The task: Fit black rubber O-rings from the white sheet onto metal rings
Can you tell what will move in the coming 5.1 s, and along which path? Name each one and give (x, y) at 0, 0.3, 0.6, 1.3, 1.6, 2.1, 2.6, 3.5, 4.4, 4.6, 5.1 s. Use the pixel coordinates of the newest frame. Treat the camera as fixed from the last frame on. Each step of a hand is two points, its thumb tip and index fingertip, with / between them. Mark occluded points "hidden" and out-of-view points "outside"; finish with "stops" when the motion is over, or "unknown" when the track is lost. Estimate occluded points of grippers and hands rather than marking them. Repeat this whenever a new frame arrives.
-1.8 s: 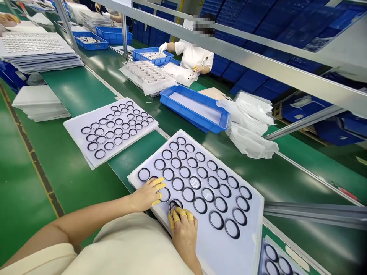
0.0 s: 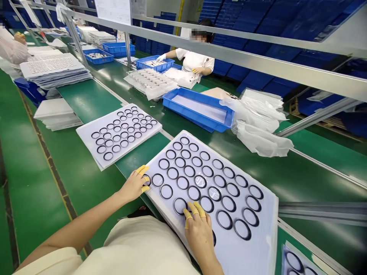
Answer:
black and silver ring: (242, 229) (242, 229) (242, 229) (242, 229) (242, 229) (242, 229) (242, 229) (242, 229) (242, 229) (242, 229) (262, 255)
black and silver ring: (224, 220) (224, 220) (224, 220) (224, 220) (224, 220) (224, 220) (224, 220) (224, 220) (224, 220) (224, 220) (233, 226)
left hand: (147, 186)/(148, 182) (148, 186)/(148, 184) (146, 182)/(147, 182) (145, 179)/(148, 179) (147, 181)/(152, 180) (157, 192)/(160, 190) (176, 213)/(180, 208) (180, 219)/(181, 215) (197, 235)/(197, 233) (217, 234)/(218, 234) (242, 235)/(244, 230)
right hand: (191, 217)/(181, 210) (175, 202)/(167, 195) (173, 197)/(166, 193) (168, 194)/(160, 187) (173, 198)/(165, 190) (186, 217)/(176, 207) (216, 250)/(201, 231) (197, 236)/(194, 232) (235, 252)/(230, 244) (248, 243)/(242, 235) outside/(272, 274)

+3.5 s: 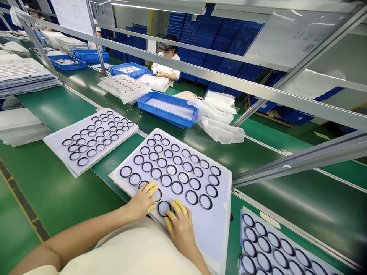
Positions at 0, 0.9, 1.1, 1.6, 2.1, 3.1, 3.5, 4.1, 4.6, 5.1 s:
black and silver ring: (205, 202) (205, 202) (205, 202) (215, 215) outside outside outside outside outside outside
black and silver ring: (192, 197) (192, 197) (192, 197) (195, 199) outside outside outside outside outside outside
left hand: (155, 205)/(155, 202) (169, 214)/(169, 213) (183, 209)/(185, 209) (199, 202)/(201, 199) outside outside outside outside outside outside
right hand: (168, 215)/(166, 212) (198, 219)/(194, 215) (208, 210)/(205, 206) (226, 226)/(220, 226) outside outside outside outside outside outside

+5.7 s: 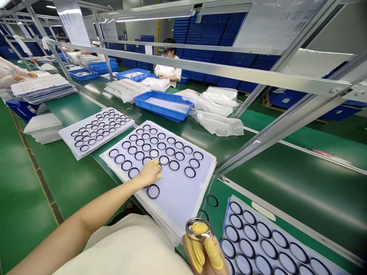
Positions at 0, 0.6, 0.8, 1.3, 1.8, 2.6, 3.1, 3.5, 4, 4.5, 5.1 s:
stack of shiny metal rings: (198, 228) (199, 216) (199, 221) (183, 211) (148, 194) (150, 204) (161, 201) (159, 194) (156, 186) (153, 186) (154, 191)
black and silver ring: (157, 167) (187, 205) (191, 215) hidden hidden hidden hidden hidden hidden hidden hidden
black and silver ring: (147, 160) (147, 160) (147, 160) (147, 160) (148, 158) (150, 153) (151, 156) (154, 176) (150, 181) (145, 178) hidden
left hand: (162, 174)/(162, 174) (182, 192)/(178, 188) (185, 197)/(182, 193) (174, 188)/(174, 185) (147, 163)/(148, 161) (146, 155)/(147, 156) (145, 155)/(144, 157) (155, 177)/(155, 183) (153, 179)/(143, 182) (150, 178)/(140, 182) (153, 176)/(148, 183)
right hand: (206, 236)/(198, 233) (200, 228)/(192, 227) (198, 235)/(190, 234) (187, 228)/(178, 229) (145, 205)/(137, 209) (131, 216)/(128, 210) (148, 218)/(139, 213) unknown

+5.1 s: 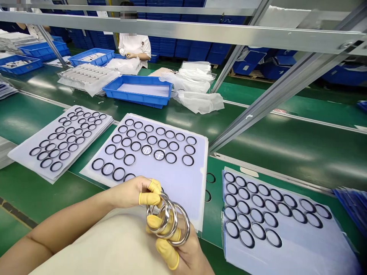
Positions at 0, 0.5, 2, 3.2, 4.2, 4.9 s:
stack of shiny metal rings: (169, 221) (171, 219) (176, 199) (182, 216) (188, 229) (194, 216)
black and silver ring: hidden hidden (278, 259) (266, 254) stops
left hand: (162, 200)/(155, 205) (164, 196)/(160, 204) (175, 187)/(171, 202) (171, 199)/(171, 211) (169, 211)/(183, 201) (145, 165)/(144, 162)
right hand: (160, 243)/(146, 232) (159, 235)/(150, 217) (273, 259)/(277, 257) (195, 228)/(184, 225) (191, 252)/(175, 241) (204, 236)/(192, 227)

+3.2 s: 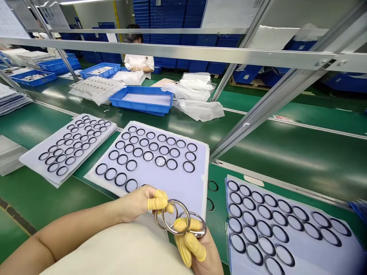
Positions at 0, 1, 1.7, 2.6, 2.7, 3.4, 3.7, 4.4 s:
stack of shiny metal rings: (179, 218) (184, 231) (192, 219) (182, 207) (179, 206) (175, 212) (180, 212) hidden
black and silver ring: (131, 165) (131, 165) (131, 164) (152, 173) (159, 187) (170, 211) hidden hidden
black and silver ring: (122, 159) (122, 159) (122, 159) (122, 159) (122, 159) (122, 159) (122, 159) (142, 166)
left hand: (168, 201)/(169, 214) (166, 211)/(180, 204) (146, 170)/(146, 168) (145, 168)/(145, 174) (151, 176)/(149, 183) (167, 194)/(160, 202) (156, 179)/(155, 180) (135, 161)/(134, 166)
right hand: (192, 231)/(181, 228) (186, 253)/(172, 243) (200, 240)/(189, 231) (185, 218)/(179, 214) (182, 216)/(176, 212) (184, 230)/(171, 206) (188, 228)/(177, 218) unknown

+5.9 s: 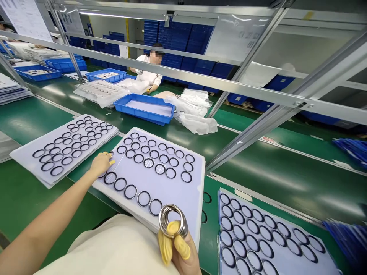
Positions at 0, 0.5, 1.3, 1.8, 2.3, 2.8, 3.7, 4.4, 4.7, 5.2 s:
stack of shiny metal rings: (173, 222) (180, 215) (191, 230) (185, 234) (183, 235) (183, 235) (181, 226) (186, 222) (190, 226) (187, 226)
black and silver ring: (109, 156) (141, 170) (186, 228) hidden hidden hidden hidden hidden hidden hidden
left hand: (115, 160)/(113, 161) (137, 162)/(137, 165) (193, 208)/(180, 213) (177, 227)/(195, 209) (177, 220)/(196, 217) (177, 226)/(192, 221) (150, 244)/(166, 254) (158, 235)/(165, 243) (170, 222)/(172, 242) (184, 221)/(173, 227)
right hand: (180, 238)/(167, 231) (183, 225)/(168, 213) (192, 256)/(177, 240) (163, 251)/(162, 239) (160, 250)/(156, 233) (164, 250)/(157, 235) (150, 245)/(150, 219) (167, 250)/(162, 209) (175, 253)/(179, 198) (169, 250)/(184, 200)

